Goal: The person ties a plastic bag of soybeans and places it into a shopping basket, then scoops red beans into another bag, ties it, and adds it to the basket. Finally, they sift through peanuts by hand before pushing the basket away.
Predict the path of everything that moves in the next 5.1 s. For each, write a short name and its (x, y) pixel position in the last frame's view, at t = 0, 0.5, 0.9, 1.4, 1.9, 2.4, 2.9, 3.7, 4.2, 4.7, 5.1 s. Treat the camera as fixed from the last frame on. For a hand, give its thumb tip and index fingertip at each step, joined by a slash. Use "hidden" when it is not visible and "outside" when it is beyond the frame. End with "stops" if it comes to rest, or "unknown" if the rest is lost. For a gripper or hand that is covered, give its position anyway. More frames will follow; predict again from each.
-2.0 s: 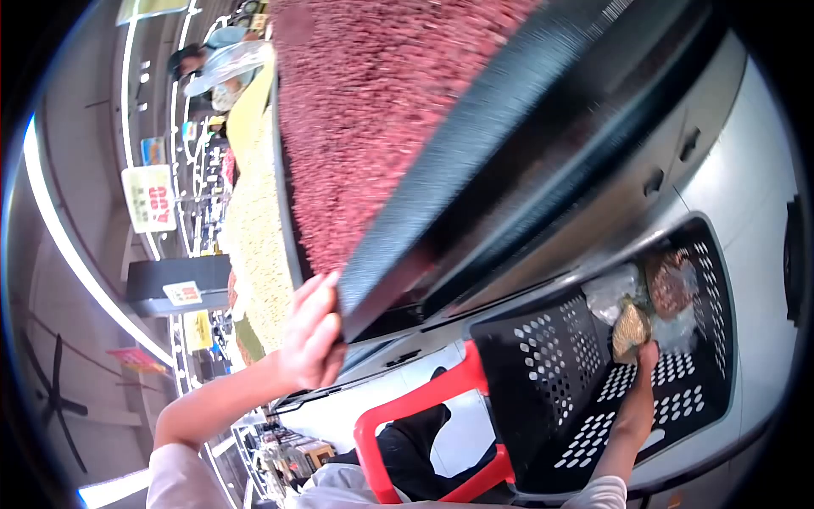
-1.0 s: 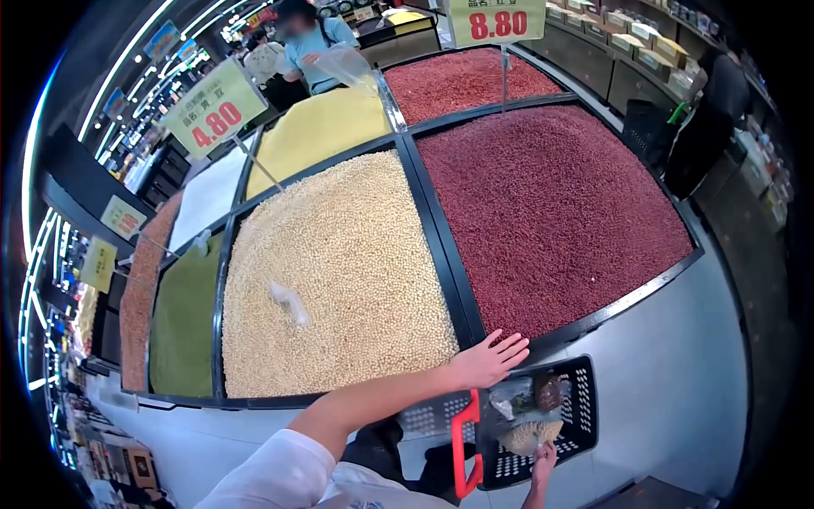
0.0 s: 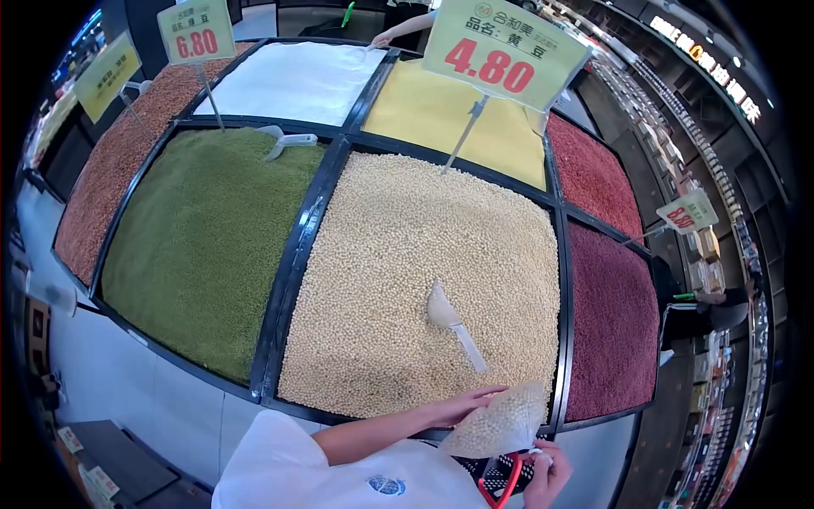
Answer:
clear plastic soybean bag: (499, 424) (474, 408) (469, 420) (461, 445) (469, 449) (487, 454) (526, 445) (529, 431) (506, 425) (513, 424) (500, 424)
left hand: (497, 404)/(509, 392) (461, 375)/(478, 380) (466, 390)/(495, 399) (455, 430)/(473, 434) (474, 424)/(479, 435) (497, 416)/(498, 428) (530, 411)/(531, 416) (536, 396)/(536, 397) (503, 389)/(506, 391) (498, 390)/(510, 394) (466, 393)/(487, 399)
right hand: (540, 455)/(536, 448) (513, 429)/(511, 428) (515, 438)/(507, 437) (497, 435)/(497, 430) (503, 434)/(501, 430) (514, 426)/(508, 423) (555, 404)/(553, 407) (550, 396)/(530, 391) (525, 386)/(509, 387) (539, 392)/(528, 387) (534, 378)/(523, 375)

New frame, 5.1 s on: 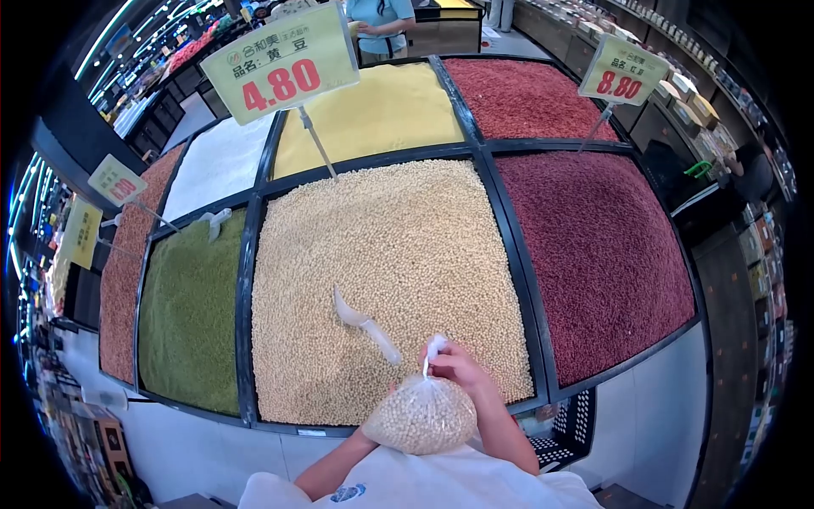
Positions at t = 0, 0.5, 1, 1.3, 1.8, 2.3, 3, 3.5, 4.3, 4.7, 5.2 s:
left hand: (385, 386)/(422, 388) (390, 386)/(423, 388) (386, 388)/(419, 391) (387, 391)/(415, 392) (398, 388)/(424, 387) (405, 390)/(424, 389) (382, 387)/(412, 388) (408, 399)/(420, 388) (423, 415)/(425, 387) (426, 416)/(430, 387) (423, 403)/(429, 380)
right hand: (432, 360)/(424, 358) (424, 359)/(418, 374) (427, 377)/(430, 378) (425, 373)/(424, 374) (437, 387)/(430, 376) (438, 377)/(452, 365) (434, 380)/(431, 387) (481, 348)/(482, 333) outside/(653, 461) outside/(632, 464) outside/(616, 448)

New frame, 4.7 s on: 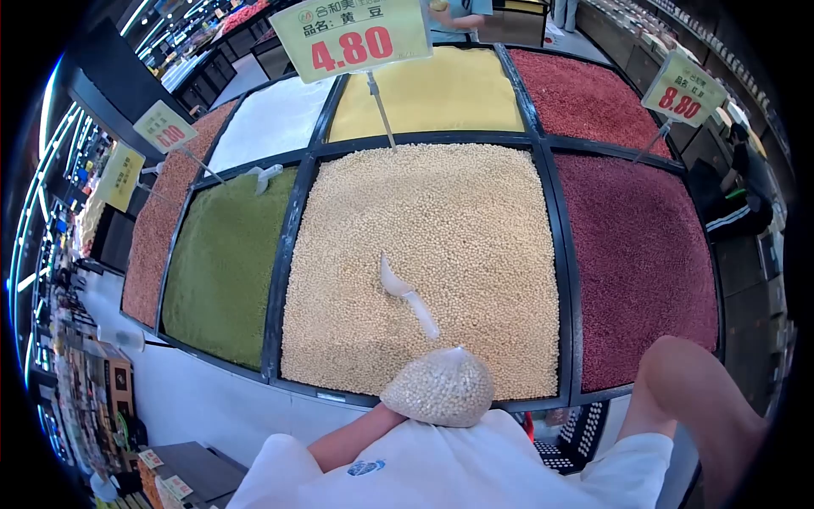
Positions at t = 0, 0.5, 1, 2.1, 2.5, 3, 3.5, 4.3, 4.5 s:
clear plastic soybean bag: (440, 388) (440, 389) (439, 389) (395, 400) (358, 396) (342, 387) (359, 384) stops
left hand: (454, 396)/(463, 368) (453, 382)/(462, 361) (449, 395)/(459, 372) (402, 396)/(420, 377) (353, 378)/(378, 367) (343, 372)/(369, 363) (350, 367)/(372, 362) (349, 353)/(367, 352) (351, 352)/(369, 351)
right hand: (644, 496)/(699, 427) (638, 486)/(689, 409) outside/(689, 446) outside/(273, 497) (177, 470)/(142, 409) (151, 444)/(119, 384) (383, 356)/(397, 363) (387, 309)/(378, 318) (379, 310)/(372, 320)

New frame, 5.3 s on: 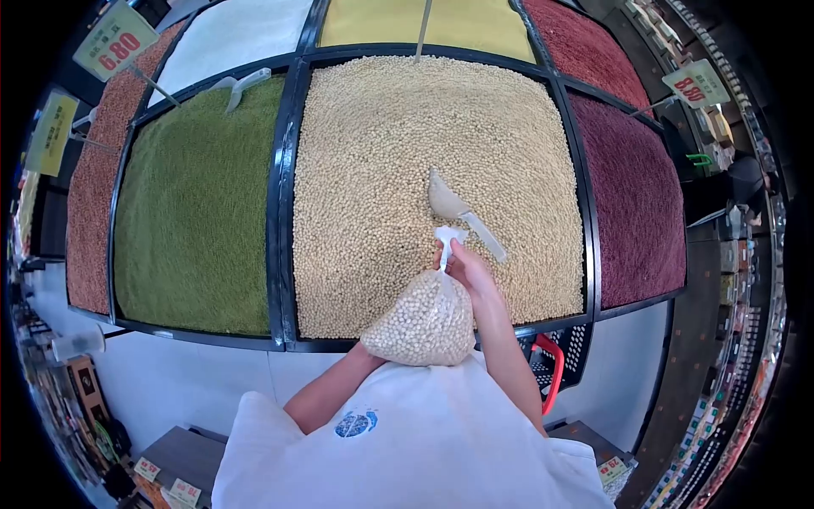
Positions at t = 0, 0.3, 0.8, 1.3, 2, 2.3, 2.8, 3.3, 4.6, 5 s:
clear plastic soybean bag: (425, 321) (431, 322) (422, 318) (423, 319) (415, 319) (415, 310) (416, 313) (427, 313) (428, 294) (426, 300)
left hand: (410, 297)/(432, 294) (413, 298)/(437, 296) (411, 298)/(435, 297) (409, 297)/(434, 292) (409, 302)/(432, 298) (419, 300)/(441, 298) (421, 301)/(442, 300) (431, 304)/(452, 303) (428, 305)/(446, 304) unknown
right hand: (452, 239)/(438, 246) (436, 249)/(428, 257) (447, 258)/(436, 264) (437, 242)/(425, 246) (435, 272)/(440, 268) (437, 254)/(424, 257) (438, 258)/(423, 267) (450, 254)/(430, 258) (436, 241)/(417, 250) (430, 237)/(410, 240)

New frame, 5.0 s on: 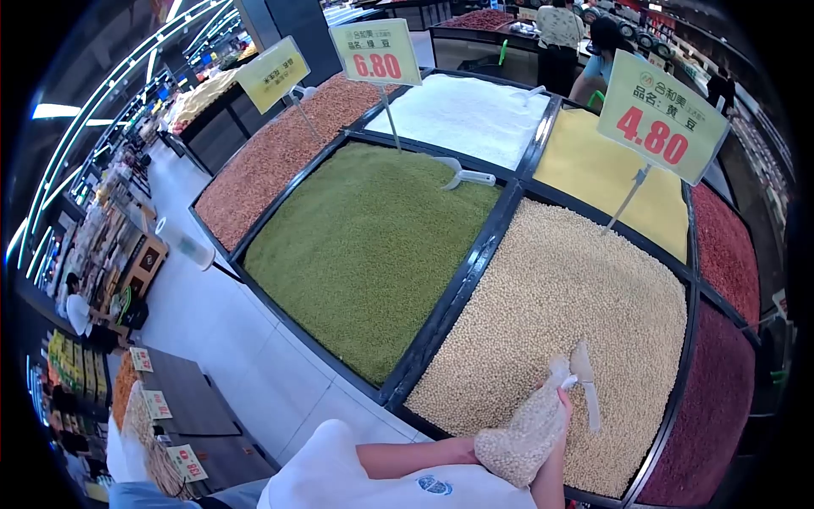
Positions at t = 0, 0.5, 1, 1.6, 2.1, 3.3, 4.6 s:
clear plastic soybean bag: (528, 433) (527, 428) (529, 429) (528, 427) (529, 423) (570, 381) (610, 389)
right hand: (560, 388)/(544, 383) (561, 393)/(542, 388) (560, 393)/(543, 391) (554, 389)/(541, 380) (560, 376)/(550, 374) (600, 344)/(579, 334) (644, 364)/(626, 344)

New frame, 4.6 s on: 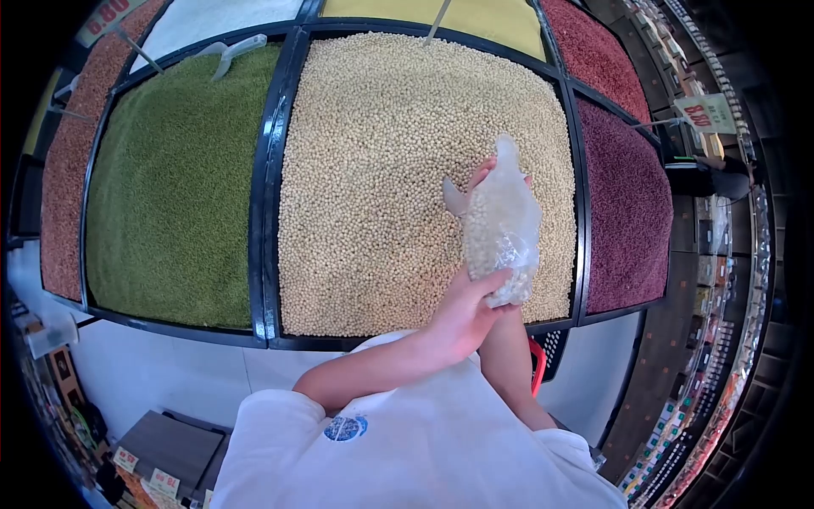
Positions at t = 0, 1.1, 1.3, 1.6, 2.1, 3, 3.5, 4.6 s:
clear plastic soybean bag: (501, 227) (488, 187) (501, 185) (506, 180) (513, 160) (474, 190) (478, 202) (491, 207)
left hand: (501, 267)/(505, 253) (493, 199)/(520, 200) (512, 201)/(539, 207) (519, 192)/(551, 203) (531, 152)/(575, 175) (460, 233)/(506, 234) (475, 253)/(487, 269) (467, 223)/(462, 229)
right hand: (536, 181)/(500, 161) (520, 167)/(494, 151) (523, 167)/(498, 150) (525, 162)/(500, 145) (524, 162)/(499, 143) (526, 186)/(486, 170) (510, 178)/(474, 169) (467, 179)/(469, 166)

